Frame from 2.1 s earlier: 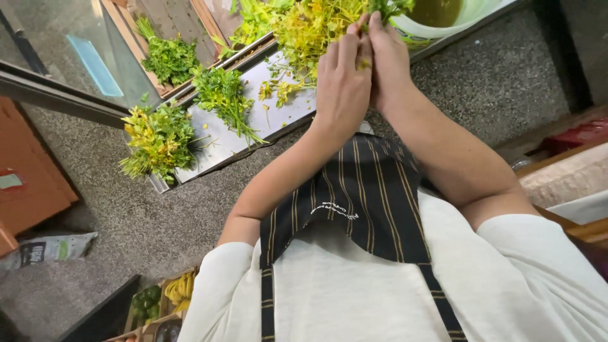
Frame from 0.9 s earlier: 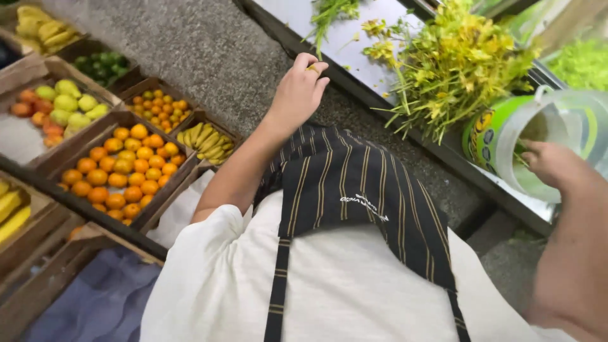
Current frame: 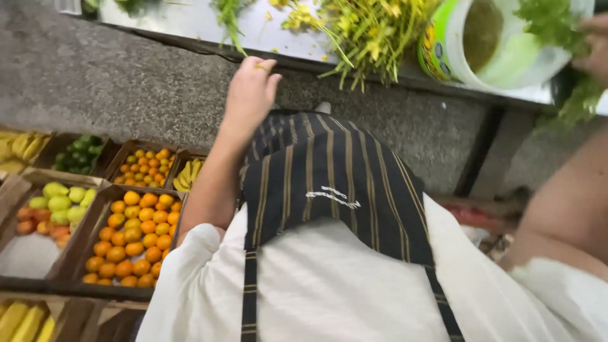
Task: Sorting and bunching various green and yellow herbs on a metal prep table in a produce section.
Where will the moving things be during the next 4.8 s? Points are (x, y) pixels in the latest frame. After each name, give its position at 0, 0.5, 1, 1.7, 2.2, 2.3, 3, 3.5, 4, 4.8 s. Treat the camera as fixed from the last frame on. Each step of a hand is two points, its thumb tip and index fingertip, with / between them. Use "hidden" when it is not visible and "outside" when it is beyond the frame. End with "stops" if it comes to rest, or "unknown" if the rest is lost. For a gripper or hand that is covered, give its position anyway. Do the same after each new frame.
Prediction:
small handful of green parsley: (551, 21) (494, 7) outside outside hidden hidden hidden hidden hidden hidden
bunch of long-stemmed green parsley: (229, 13) (229, 13) (229, 13) (236, 10) (242, 25) (243, 25) (245, 28) (252, 26) (248, 29) (246, 18)
left hand: (277, 75)/(272, 59) (255, 78)/(255, 67) (213, 80)/(210, 72) (234, 33)/(240, 35) (231, 41)/(236, 37) (229, 32)/(227, 27) (230, 27)/(228, 20) (240, 21)/(240, 13) (226, 15)/(232, 14) (231, 8)/(227, 8)

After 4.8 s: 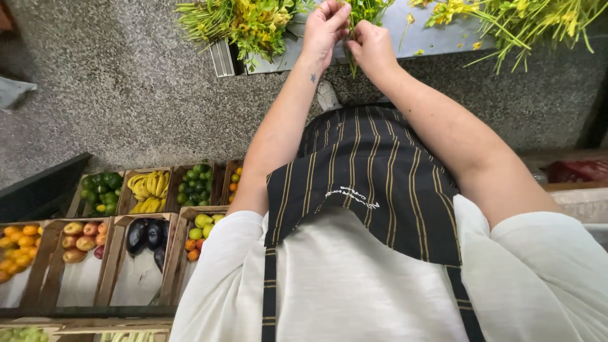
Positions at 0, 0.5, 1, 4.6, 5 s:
bunch of long-stemmed green parsley: (363, 13) (358, 13) (348, 12) (339, 20) (339, 20)
left hand: (350, 8)/(345, 9) outside outside (444, 75)/(450, 71) (275, 117)/(267, 112)
right hand: (351, 43)/(359, 43) (345, 40)/(353, 44) (349, 34)/(358, 34) outside (358, 16)/(353, 3)

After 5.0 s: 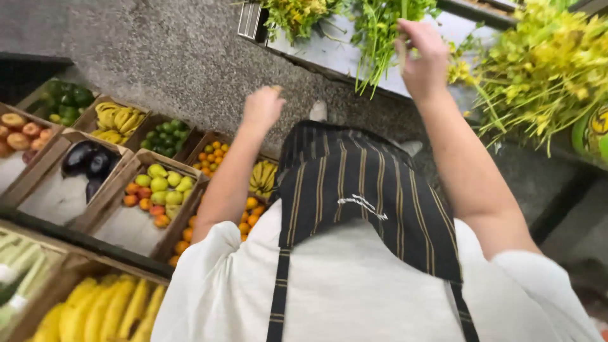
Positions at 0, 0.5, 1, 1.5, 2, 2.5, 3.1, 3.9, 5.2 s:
large bunch of mixed yellow and green herbs: (299, 13) (299, 13) (299, 13) (304, 8) outside outside outside (473, 27) (489, 6)
left hand: (284, 102)/(278, 94) (252, 70)/(250, 57) unknown
right hand: (398, 40)/(398, 27) (390, 65)/(379, 57) (300, 91)/(297, 89) (272, 26)/(269, 24) (253, 28)/(253, 17) (285, 70)/(284, 62) (251, 73)/(254, 63) (526, 120)/(544, 122) (577, 123)/outside

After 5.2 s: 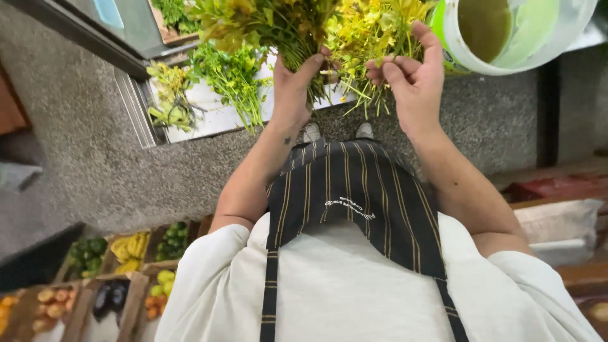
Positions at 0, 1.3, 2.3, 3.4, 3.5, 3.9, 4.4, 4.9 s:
large bunch of mixed yellow and green herbs: (277, 24) (260, 50) (158, 102) (262, 63) (271, 58) (292, 40) (303, 38) (304, 34)
left hand: (323, 58)/(292, 47) (318, 71)/(309, 64) (214, 101)/(210, 94) (291, 93)/(261, 84) (301, 90)/(272, 79) (327, 69)/(326, 47) (337, 63)/(335, 44) (335, 64)/(311, 52)
right hand: (388, 63)/(412, 29) (354, 63)/(356, 60) (367, 65)/(365, 66) (309, 76)/(305, 77) (338, 60)/(331, 62) (391, 26)/(405, 5) unknown

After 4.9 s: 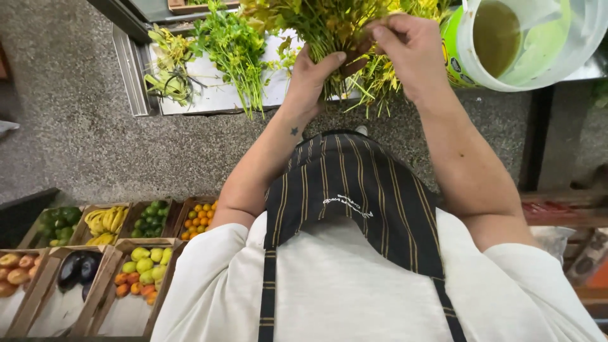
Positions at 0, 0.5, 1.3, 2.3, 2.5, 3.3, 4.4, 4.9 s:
bunch of long-stemmed green parsley: (235, 52) (235, 52) (235, 52) (235, 52) (235, 52) (226, 54) (204, 55) (204, 55)
large bunch of mixed yellow and green herbs: (315, 19) (301, 21) (317, 27) (205, 50) (147, 82) (108, 89) (136, 66) (280, 44)
small clump of yellow leaf scraps: (309, 61) (309, 61) (309, 61) (309, 61) (309, 61) (309, 61) (319, 49) hidden
left hand: (342, 54)/(319, 40) (329, 47)/(336, 25) (332, 61)/(325, 49) (235, 70)/(244, 41) (184, 99)/(184, 71) (139, 108)/(145, 83) (176, 89)/(179, 66) (311, 70)/(315, 60)
right hand: (374, 30)/(369, 37) (405, 38)/(430, 9) (364, 43)/(359, 39) (351, 44)/(354, 14) (298, 43)/(304, 26) (248, 85)/(264, 73) (328, 83)/(336, 63) (344, 60)/(336, 54)

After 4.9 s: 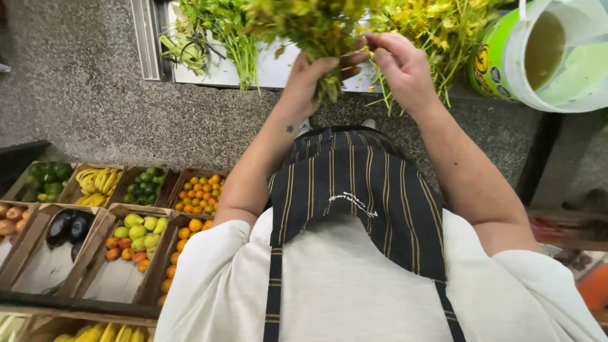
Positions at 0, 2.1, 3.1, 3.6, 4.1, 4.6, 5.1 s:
large bunch of mixed yellow and green herbs: (312, 24) hidden hidden (288, 15) (302, 26) (265, 25) (200, 44)
handful of yellowed herb sprigs: hidden (421, 30) (469, 23) (423, 26) (413, 28) (468, 23) (457, 16)
right hand: (376, 51)/(367, 43) (422, 71)/(409, 63) (464, 48)/(467, 19) (432, 51)/(431, 48) (419, 50)/(416, 44) (460, 45)/(456, 47) (455, 38)/(454, 38)

